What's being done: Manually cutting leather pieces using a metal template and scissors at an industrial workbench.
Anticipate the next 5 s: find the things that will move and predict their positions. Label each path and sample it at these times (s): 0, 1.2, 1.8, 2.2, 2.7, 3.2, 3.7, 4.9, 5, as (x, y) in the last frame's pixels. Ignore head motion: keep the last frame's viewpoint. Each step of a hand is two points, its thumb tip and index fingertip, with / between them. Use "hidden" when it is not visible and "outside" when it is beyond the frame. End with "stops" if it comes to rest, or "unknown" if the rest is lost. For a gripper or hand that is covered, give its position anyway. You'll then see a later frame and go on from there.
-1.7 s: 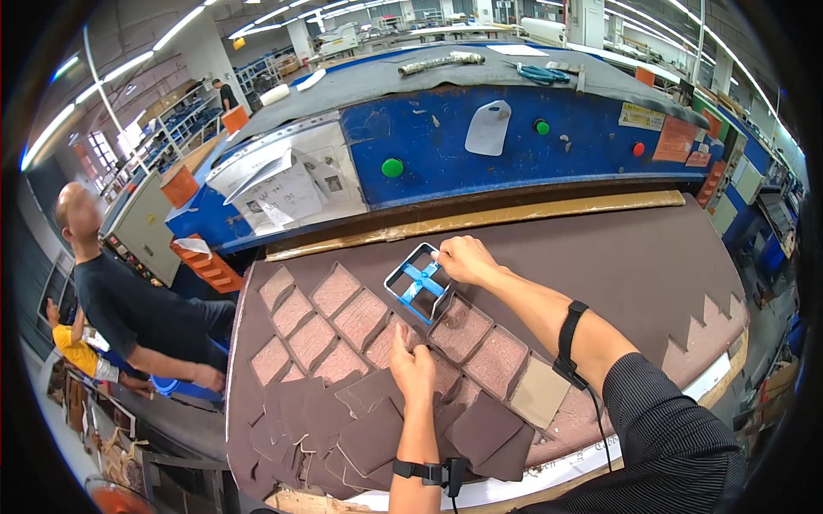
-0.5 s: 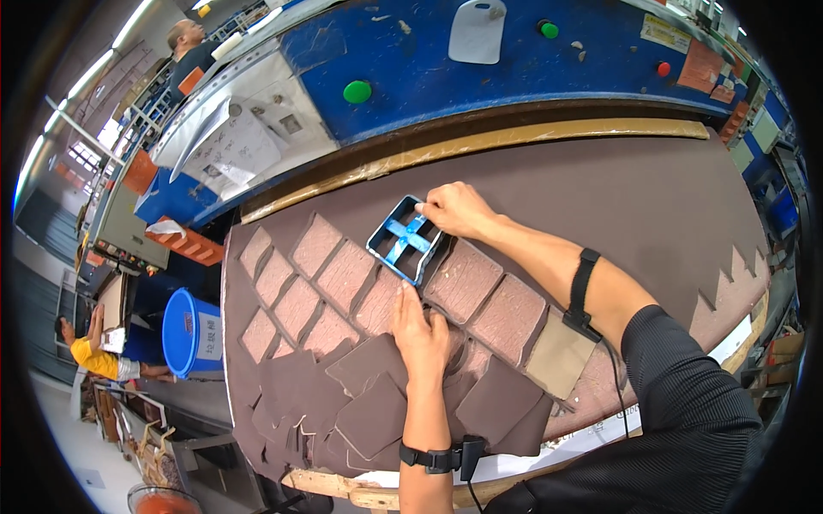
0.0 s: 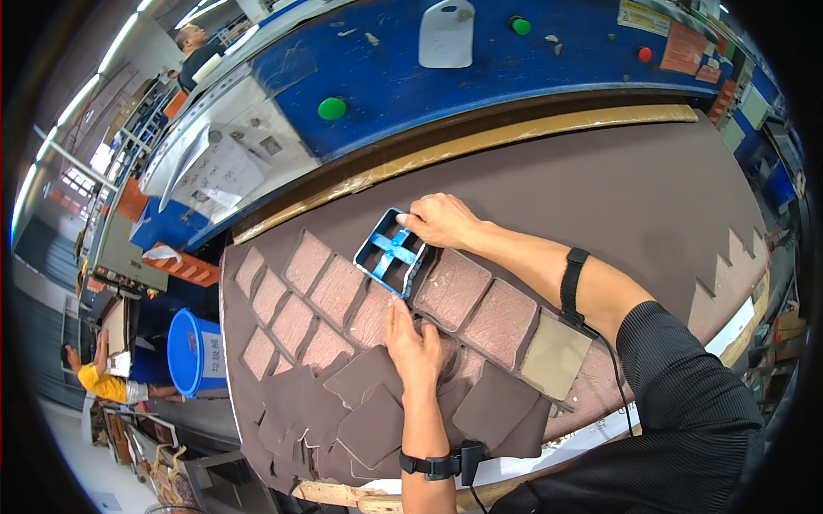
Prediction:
right hand: (403, 218)/(418, 218) (422, 236)/(412, 211) (426, 226)/(409, 210) (424, 228)/(409, 213) (426, 228)/(410, 213) (426, 232)/(409, 214) (431, 243)/(414, 222) (434, 280)/(412, 239) unknown

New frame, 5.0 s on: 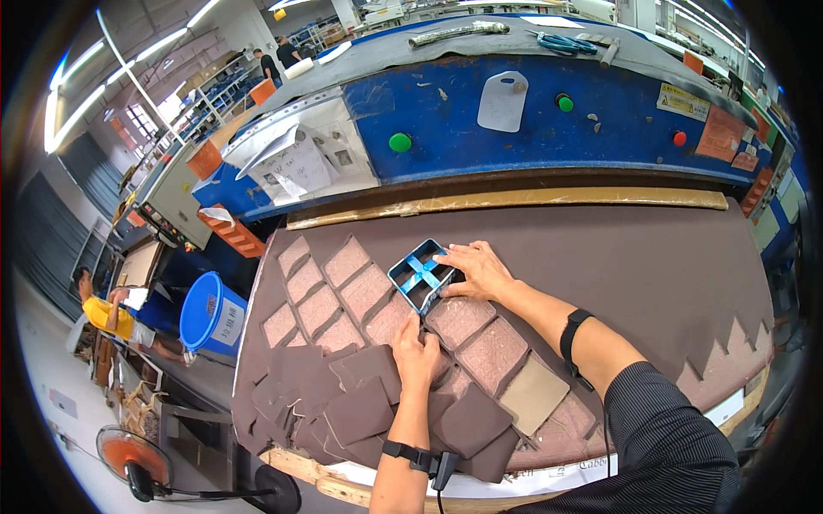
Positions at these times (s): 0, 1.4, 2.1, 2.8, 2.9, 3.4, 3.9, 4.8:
blue metal cutting die: (422, 268) (426, 208) stops
wood-edged sliding cutting table: (514, 328) (548, 275) (536, 243) (608, 218) (608, 218) (608, 218) (608, 218) (567, 217)
left hand: (426, 335)/(412, 313) (474, 360)/(467, 348) (485, 282)/(477, 290) (465, 198)/(459, 202) (441, 148)/(412, 141) (439, 82)/(393, 81) (476, 159)/(440, 147) (520, 260)/(504, 254)

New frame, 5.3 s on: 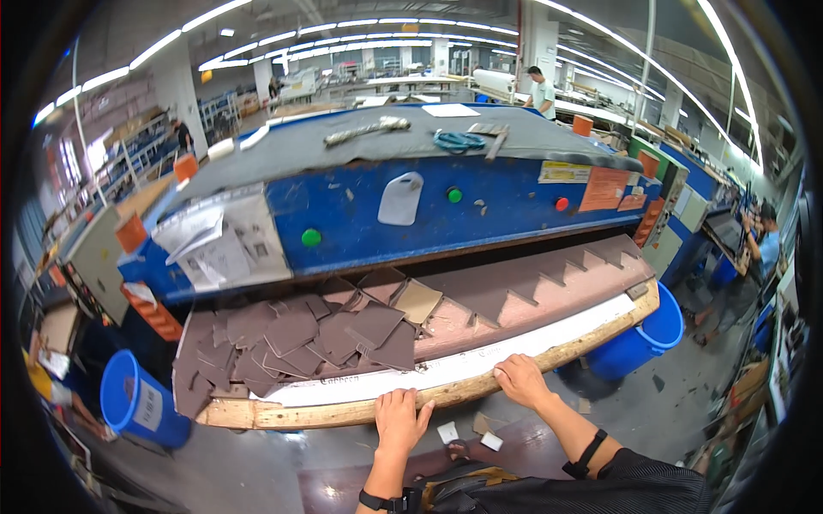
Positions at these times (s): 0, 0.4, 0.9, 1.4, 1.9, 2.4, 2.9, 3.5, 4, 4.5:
blue metal cutting die: (335, 300) (335, 300) (335, 300) (336, 327) (354, 290) (459, 348) (473, 419) (566, 430) (571, 373) (558, 358)
wood-edged sliding cutting table: (437, 328) (420, 355) (439, 380) stops
brown leather piece: hidden hidden hidden hidden (353, 295) (404, 363) (463, 432) (469, 460) (424, 467) (446, 463)
left hand: (431, 403)/(414, 392) (423, 442)/(413, 437) (371, 369)/(358, 349) (381, 384)/(369, 371) (379, 391)/(366, 379) (457, 380)/(447, 374) (505, 435)/(477, 422) (467, 483)/(466, 472) (482, 484)/(476, 467) (517, 422)/(515, 403)
right hand: (498, 375)/(498, 374) (488, 408)/(494, 402) (361, 353)/(360, 341) (334, 352)/(335, 350) (375, 266)/(377, 284) (496, 339)/(506, 358) (520, 432)/(530, 434) (613, 423)/(602, 431) (602, 386)/(599, 397) (581, 383)/(587, 376)

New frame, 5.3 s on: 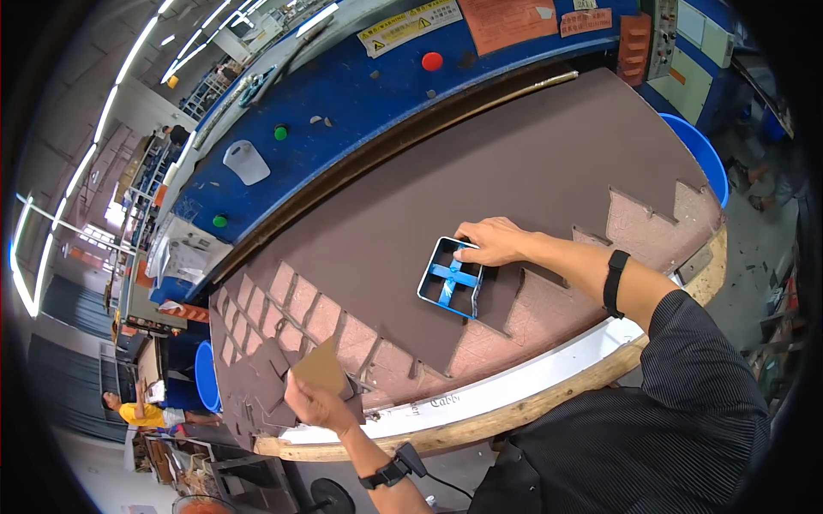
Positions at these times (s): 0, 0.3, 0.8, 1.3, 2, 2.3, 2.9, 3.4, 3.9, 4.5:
blue metal cutting die: (453, 278) (452, 282) (437, 308) (420, 348) (424, 345) (426, 345) (421, 347) (416, 358) (428, 354) (437, 357)
tan leather piece: (320, 371) (359, 401) (374, 408) stops
left hand: (304, 379)/(296, 369) (392, 420)/(382, 406) (437, 395)/(419, 380) (448, 393)/(422, 380) (449, 391)/(424, 377) (449, 392)/(426, 377) (447, 392)/(422, 378) (449, 394)/(423, 382) (453, 396)/(429, 384) (466, 395)/(436, 387)
right hand: (462, 256)/(464, 238) (458, 254)/(461, 246) (448, 278)/(461, 274) (430, 319)/(443, 314) (433, 317)/(443, 309) (436, 317)/(445, 311) (431, 317)/(444, 311) (448, 352)/(421, 311) (466, 352)/(430, 333) (472, 351)/(439, 333)

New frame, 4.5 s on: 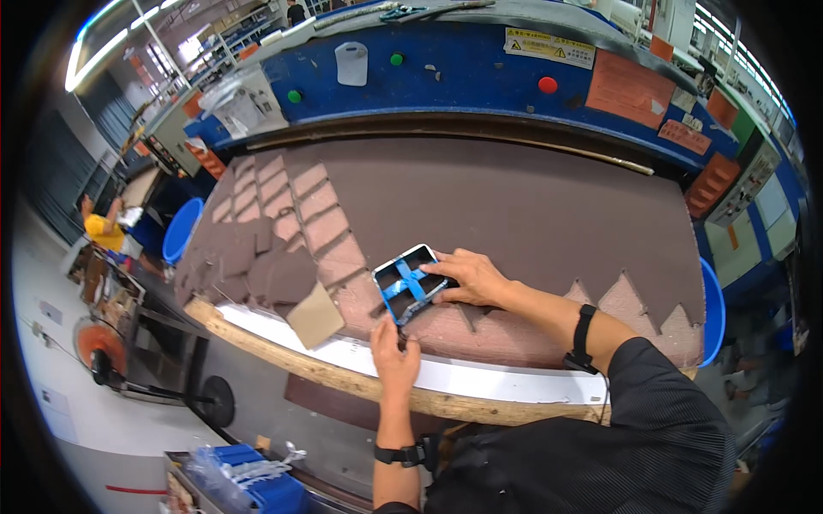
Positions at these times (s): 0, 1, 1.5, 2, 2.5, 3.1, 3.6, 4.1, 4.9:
blue metal cutting die: (410, 281) (416, 281) (409, 275) (441, 130) stops
wood-edged sliding cutting table: (431, 263) (431, 263) (428, 265) (447, 199) (470, 122) (526, 71) (526, 71) (526, 71) (563, 138)
left hand: (409, 337)/(389, 312) (402, 334)/(389, 308) (404, 331)/(389, 304) (423, 258)/(414, 240) (459, 155)/(453, 153) (323, 72)/(305, 72) (320, 66)/(296, 66) (482, 133)/(480, 125) (503, 150)/(492, 145)
right hand: (440, 299)/(424, 264) (440, 295)/(424, 261) (442, 291)/(427, 258) (488, 211)/(467, 180) (479, 176)/(482, 146) (533, 56)/(551, 41) (550, 24)/(565, 6) (538, 73)/(554, 54) (546, 155)/(551, 160)

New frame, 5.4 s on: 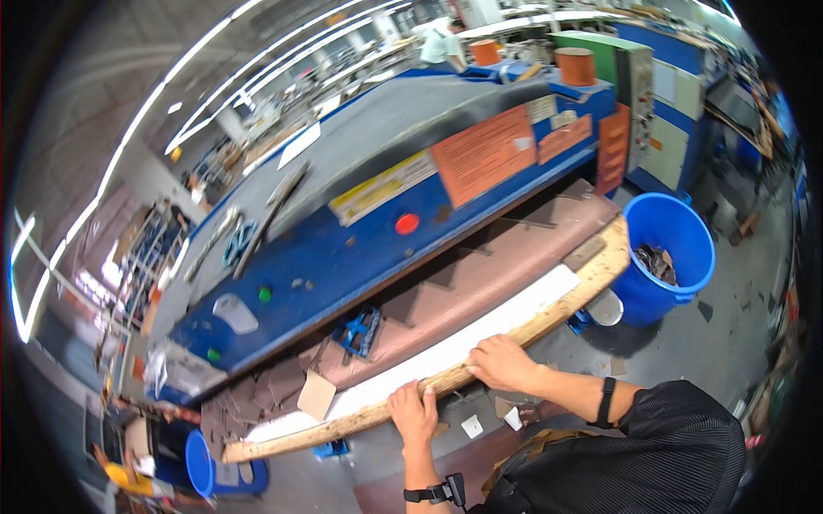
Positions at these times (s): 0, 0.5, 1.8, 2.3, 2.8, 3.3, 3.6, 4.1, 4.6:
blue metal cutting die: (359, 332) (359, 332) (412, 427) (397, 445) (456, 404) (542, 437) (500, 489) hidden hidden
wood-edged sliding cutting table: (431, 328) (371, 410) (402, 411) stops
brown leather piece: hidden hidden (403, 446) (389, 456) (348, 476) (345, 498) stops
teal-handled scissors: (238, 242) (238, 242) (238, 242) (238, 242) (238, 242) (238, 242) (238, 242) (238, 242) (231, 268)
left hand: (429, 390)/(416, 382) (397, 460)/(384, 453) (396, 497)/(385, 486) (387, 472)/(389, 464) (336, 497)/(335, 488) (381, 491)/(366, 482) (384, 491)/(367, 484) (378, 488)/(366, 483) (401, 476)/(386, 465)
right hand: (472, 369)/(478, 360) (422, 440)/(424, 428) (385, 461)/(402, 464) (388, 465)/(401, 467) (457, 419)/(460, 428) (538, 460)/(549, 457) (451, 444)/(471, 438) (223, 330)/(197, 306) (235, 284)/(228, 274)

